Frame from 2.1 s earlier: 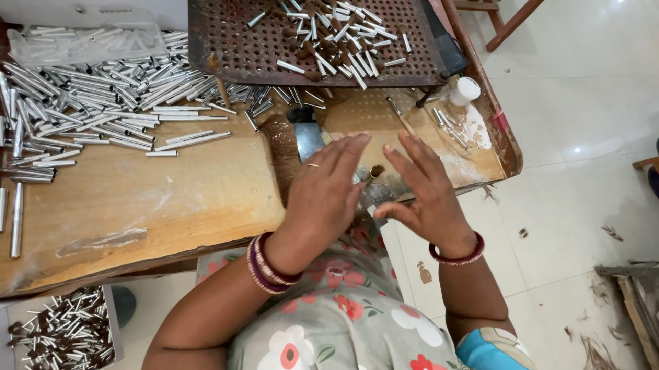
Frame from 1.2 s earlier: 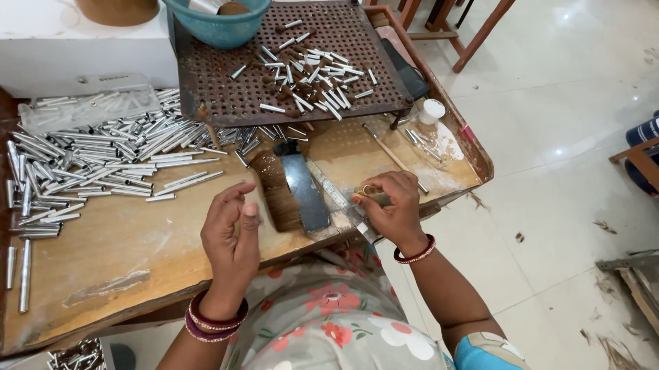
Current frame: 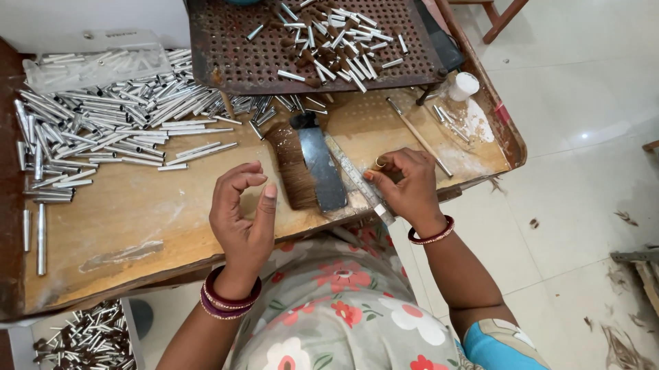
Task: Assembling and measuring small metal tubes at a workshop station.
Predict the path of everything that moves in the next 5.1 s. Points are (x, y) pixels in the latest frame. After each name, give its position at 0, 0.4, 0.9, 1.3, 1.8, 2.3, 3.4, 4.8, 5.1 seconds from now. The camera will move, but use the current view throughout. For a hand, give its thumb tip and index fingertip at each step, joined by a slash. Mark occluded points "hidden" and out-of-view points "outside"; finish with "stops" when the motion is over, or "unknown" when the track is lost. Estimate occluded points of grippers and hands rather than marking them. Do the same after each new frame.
small brass cylinder cup: (384, 164) (363, 169) stops
short silver metal tube: (173, 168) (173, 168) (173, 168) (173, 168) (173, 168) hidden (350, 223) (343, 231) (319, 211)
small tuft of brown bristles: (382, 161) (381, 173) (380, 190) (372, 209) (381, 201) (390, 193) (363, 222) hidden hidden
left hand: (271, 186)/(261, 181) (270, 189)/(259, 185) (339, 198)/(336, 183) (357, 207)/(357, 213) (345, 208)/(346, 211) (167, 164)/(168, 162) (344, 229)/(346, 214) (347, 234)/(344, 223) (330, 221)/(330, 213)
right hand: (365, 175)/(381, 167) (374, 162)/(381, 161) (400, 184)/(395, 181) (384, 212)/(378, 199) (365, 210)/(373, 206) (399, 194)/(403, 185) (370, 219)/(370, 213) (366, 245)/(366, 214) (379, 183)/(383, 169)

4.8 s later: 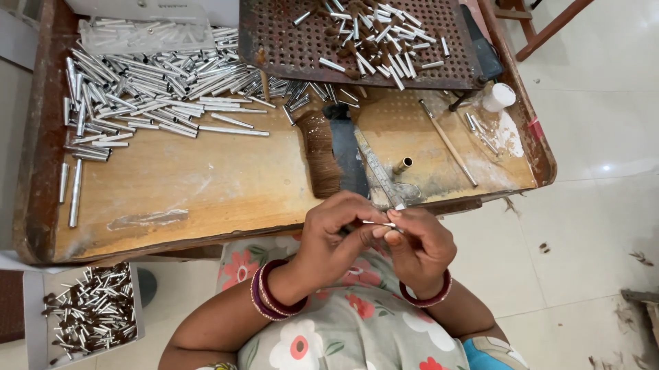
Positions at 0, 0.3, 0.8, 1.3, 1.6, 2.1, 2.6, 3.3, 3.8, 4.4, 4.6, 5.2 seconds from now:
wooden stick with metal tip: (448, 143) (448, 143) (397, 212) (388, 211) (422, 156) (455, 143) stops
short silver metal tube: (379, 224) (358, 201) (325, 180) (330, 188) (348, 199) (385, 229) (379, 237) (392, 229) (411, 226) (416, 138) hidden hidden
small tuft of brown bristles: hidden hidden hidden hidden (341, 188) hidden hidden (387, 226) (404, 227) (400, 134) hidden hidden
left hand: (379, 228)/(378, 218) (363, 214)/(364, 206) (327, 185)/(330, 177) (335, 188)/(334, 188) (354, 201)/(352, 196) (369, 222)/(375, 216) (362, 216)/(372, 220) (391, 243)/(391, 235) (377, 263)/(373, 244) (348, 206)/(347, 190) (333, 186)/(321, 127) (333, 193)/(301, 134)
right hand: (395, 242)/(399, 213) (414, 184)/(419, 171) (411, 217)/(421, 213) (400, 218)/(408, 214) (424, 188)/(430, 170) (388, 237)/(393, 225) (385, 244)/(394, 234) (398, 246)/(411, 239) (420, 245)/(417, 237) (431, 154)/(429, 144) (421, 101)/(424, 75) (409, 194)/(383, 128)

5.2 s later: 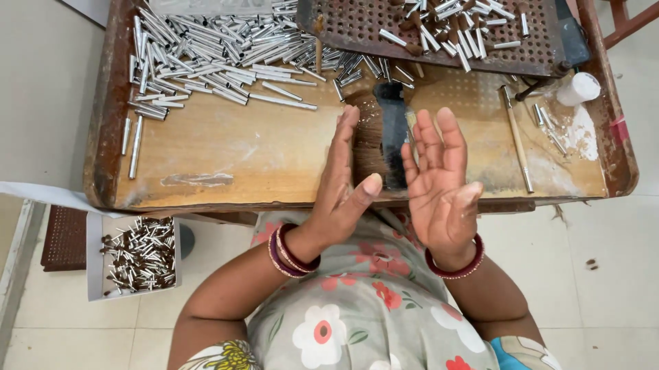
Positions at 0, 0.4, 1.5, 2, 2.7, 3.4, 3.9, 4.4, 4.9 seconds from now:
small brass cylinder cup: (457, 159) (457, 159) (457, 159) (457, 159) (457, 159) (457, 159) (481, 163) stops
small tuft of brown bristles: hidden hidden (403, 172) (431, 167) (463, 162) (474, 153) (477, 160) stops
left hand: (378, 180)/(351, 111) (336, 191)/(330, 117) (371, 177)/(362, 156) (417, 195)/(408, 201) (446, 166)/(472, 111) (422, 151)/(418, 104) (358, 137)/(354, 147) (353, 137)/(351, 136) (353, 139)/(347, 135)
right hand: (466, 193)/(443, 114) (433, 193)/(413, 138) (408, 173)/(414, 167) (419, 203)/(424, 190) (475, 157)/(473, 157) (459, 171)/(507, 131) (460, 167)/(474, 156) (455, 164)/(473, 162) (453, 163)/(471, 162)

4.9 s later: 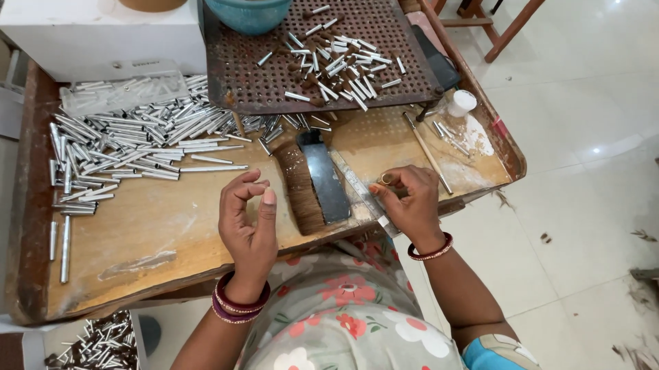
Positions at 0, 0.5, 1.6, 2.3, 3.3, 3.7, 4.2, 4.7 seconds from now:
small brass cylinder cup: (389, 181) (372, 184) stops
small tuft of brown bristles: (387, 178) hidden (377, 221) (395, 208) (394, 206) (396, 214) (368, 222) (363, 227)
left hand: (271, 192)/(265, 190) (269, 193)/(262, 188) (362, 216)/(361, 225) (177, 148)/(183, 147) (192, 140)/(196, 139) (196, 147)/(194, 139) (337, 228)/(339, 216) (344, 233)/(344, 221)
right hand: (370, 187)/(384, 182) (375, 173)/(383, 169) (373, 232)/(375, 208) (411, 206)/(414, 198) (402, 207)/(406, 200) (400, 212)/(405, 207) (385, 219)/(379, 212) (372, 223)/(367, 220)

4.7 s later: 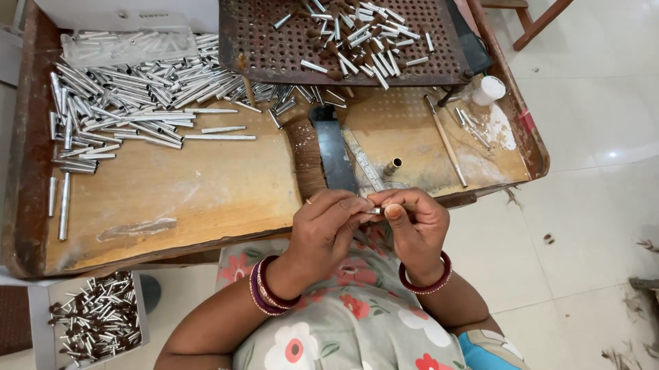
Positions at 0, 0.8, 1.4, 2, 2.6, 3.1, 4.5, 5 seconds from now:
wooden stick with metal tip: (446, 141) (446, 141) (446, 141) (446, 141) (446, 141) (376, 206) (441, 131) (441, 131)
short silver metal tube: (374, 211) (367, 215) (366, 218) (387, 209) (327, 179) (312, 175) (374, 234) (377, 227)
tapered silver metal tube: (359, 211) (358, 215) (353, 220) (300, 182) (251, 147) stops
left hand: (363, 215)/(365, 202) (360, 219)/(360, 208) (363, 225)/(359, 214) (307, 192)/(313, 181) (333, 191)/(335, 181) (307, 178)/(312, 173) (353, 214)/(362, 217) (374, 233)/(371, 232)
right hand: (392, 207)/(387, 204) (379, 247)/(384, 194) (380, 274)/(381, 202) (387, 212)/(392, 203) (444, 141)/(455, 133) (393, 211)/(400, 207) (376, 245)/(380, 231) (370, 239)/(378, 232)

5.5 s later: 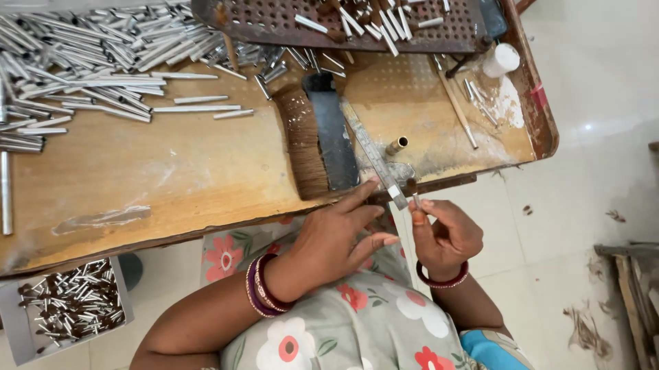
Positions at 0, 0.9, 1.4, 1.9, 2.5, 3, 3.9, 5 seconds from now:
steel ruler with slider: (373, 154) (372, 148) (363, 183) stops
short silver metal tube: (417, 205) (414, 213) (380, 204) (383, 152) hidden hidden hidden hidden
small tuft of brown bristles: (415, 195) (405, 202) (370, 198) hidden hidden hidden hidden hidden
small tuft of brown bristles: hidden hidden hidden hidden hidden (310, 183) (424, 163) (413, 140)
left hand: (388, 236)/(380, 209) (382, 238)/(373, 229) (377, 213)/(370, 213) (317, 199)/(295, 135) (274, 179)/(238, 142) (307, 189)/(303, 175) (351, 165)/(344, 164) (341, 140)/(317, 92)
right hand: (414, 214)/(422, 206) (419, 222)/(422, 217) (382, 217)/(385, 203) (367, 152)/(370, 135) (312, 186)/(312, 177) (322, 172)/(327, 169) (434, 160)/(434, 155) (405, 164)/(443, 117)

